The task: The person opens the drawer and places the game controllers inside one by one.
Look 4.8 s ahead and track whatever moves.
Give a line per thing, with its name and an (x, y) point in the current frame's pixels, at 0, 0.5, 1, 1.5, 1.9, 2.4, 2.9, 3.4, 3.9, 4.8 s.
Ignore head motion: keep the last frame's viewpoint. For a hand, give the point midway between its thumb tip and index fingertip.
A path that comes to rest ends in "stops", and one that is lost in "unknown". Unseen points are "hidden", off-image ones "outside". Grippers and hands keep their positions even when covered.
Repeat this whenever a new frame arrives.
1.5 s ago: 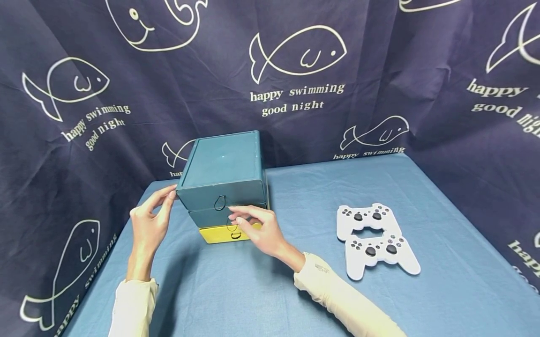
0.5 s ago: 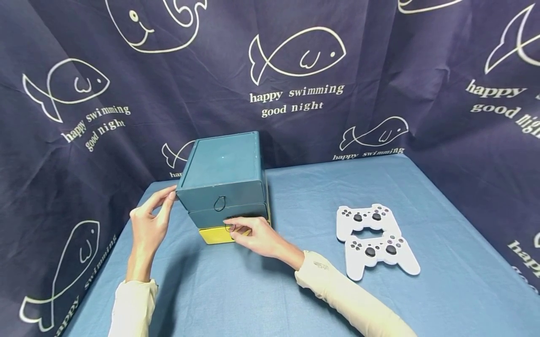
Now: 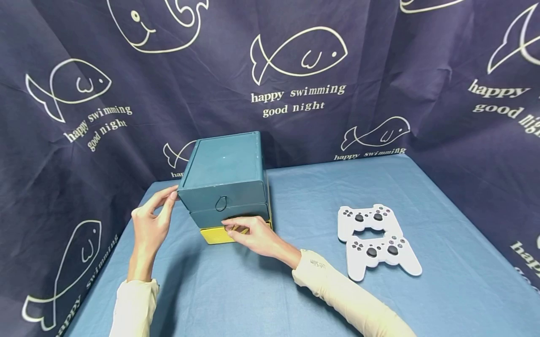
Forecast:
teal plastic drawer: (226, 215) (226, 216) (228, 221) (228, 224) (228, 228) (228, 233) (227, 238) (227, 243) (227, 245) (227, 248)
right hand: (229, 230) (228, 232) (229, 238) (228, 245) (227, 253) (227, 263) (227, 272) (227, 283) (226, 289) (226, 295)

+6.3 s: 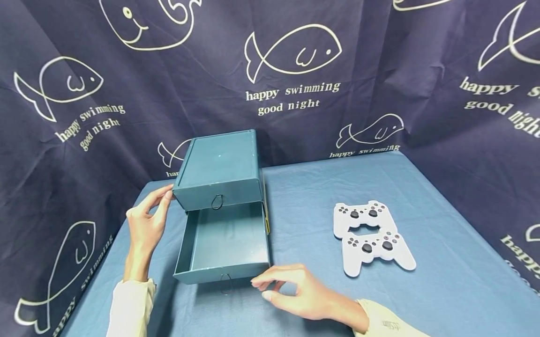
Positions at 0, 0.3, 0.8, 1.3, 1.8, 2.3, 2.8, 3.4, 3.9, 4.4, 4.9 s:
right hand: (264, 291) (296, 265) (361, 224) (398, 206) (396, 206) (395, 212) (389, 215) (387, 216) (387, 213) (388, 210) (387, 207)

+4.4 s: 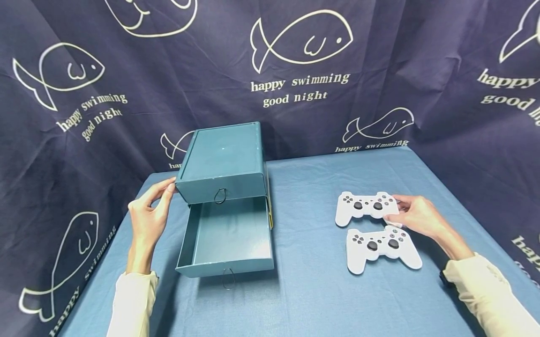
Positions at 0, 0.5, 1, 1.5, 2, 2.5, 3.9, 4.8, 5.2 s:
white game controller: (368, 204) (367, 200) (364, 197) (354, 201) (341, 205) (326, 208) (275, 215) (245, 224) (239, 225)
right hand: (394, 207) (394, 204) (392, 201) (383, 204) (370, 209) (356, 210) (306, 214) (277, 220) (270, 224)

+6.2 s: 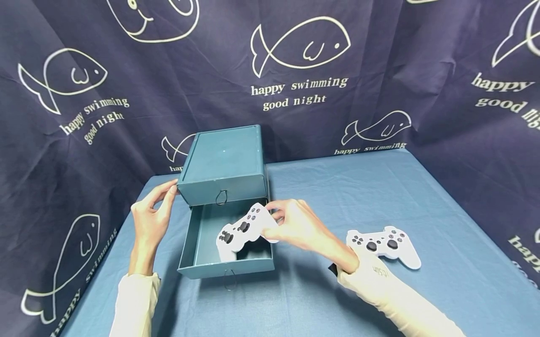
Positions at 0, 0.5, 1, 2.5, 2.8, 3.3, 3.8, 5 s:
white game controller: (243, 229) (242, 229) (235, 231) (227, 239) stops
right hand: (269, 224) (267, 224) (260, 224) (255, 224) (253, 227) (245, 260) (237, 283) (226, 289)

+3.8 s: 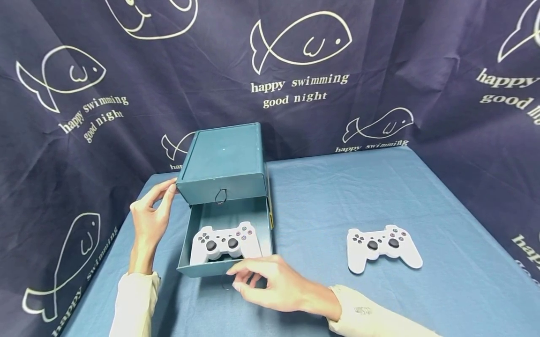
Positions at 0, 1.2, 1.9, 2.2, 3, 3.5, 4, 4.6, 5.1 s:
teal plastic drawer: (224, 265) (225, 266) (225, 265) (225, 264) (226, 262) (226, 259) (226, 253) (227, 243) (227, 228)
right hand: (236, 283) (226, 288) (225, 288) (225, 286) (226, 284) (226, 280) (226, 273) (226, 262) (225, 245)

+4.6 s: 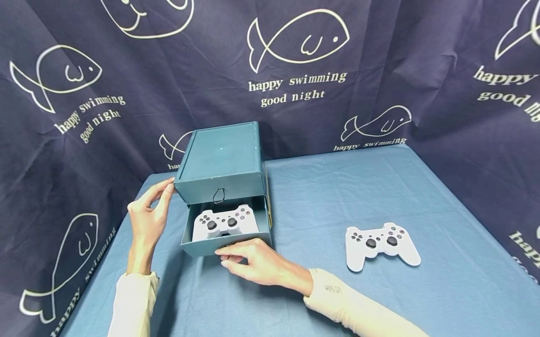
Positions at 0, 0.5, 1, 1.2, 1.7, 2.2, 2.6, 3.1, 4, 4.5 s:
teal plastic drawer: (225, 242) (225, 228) (226, 219) (226, 216) (226, 210) stops
right hand: (224, 261) (224, 245) (224, 236) (224, 233) (225, 225) (226, 222) (226, 220) (226, 220) (243, 226) (241, 235)

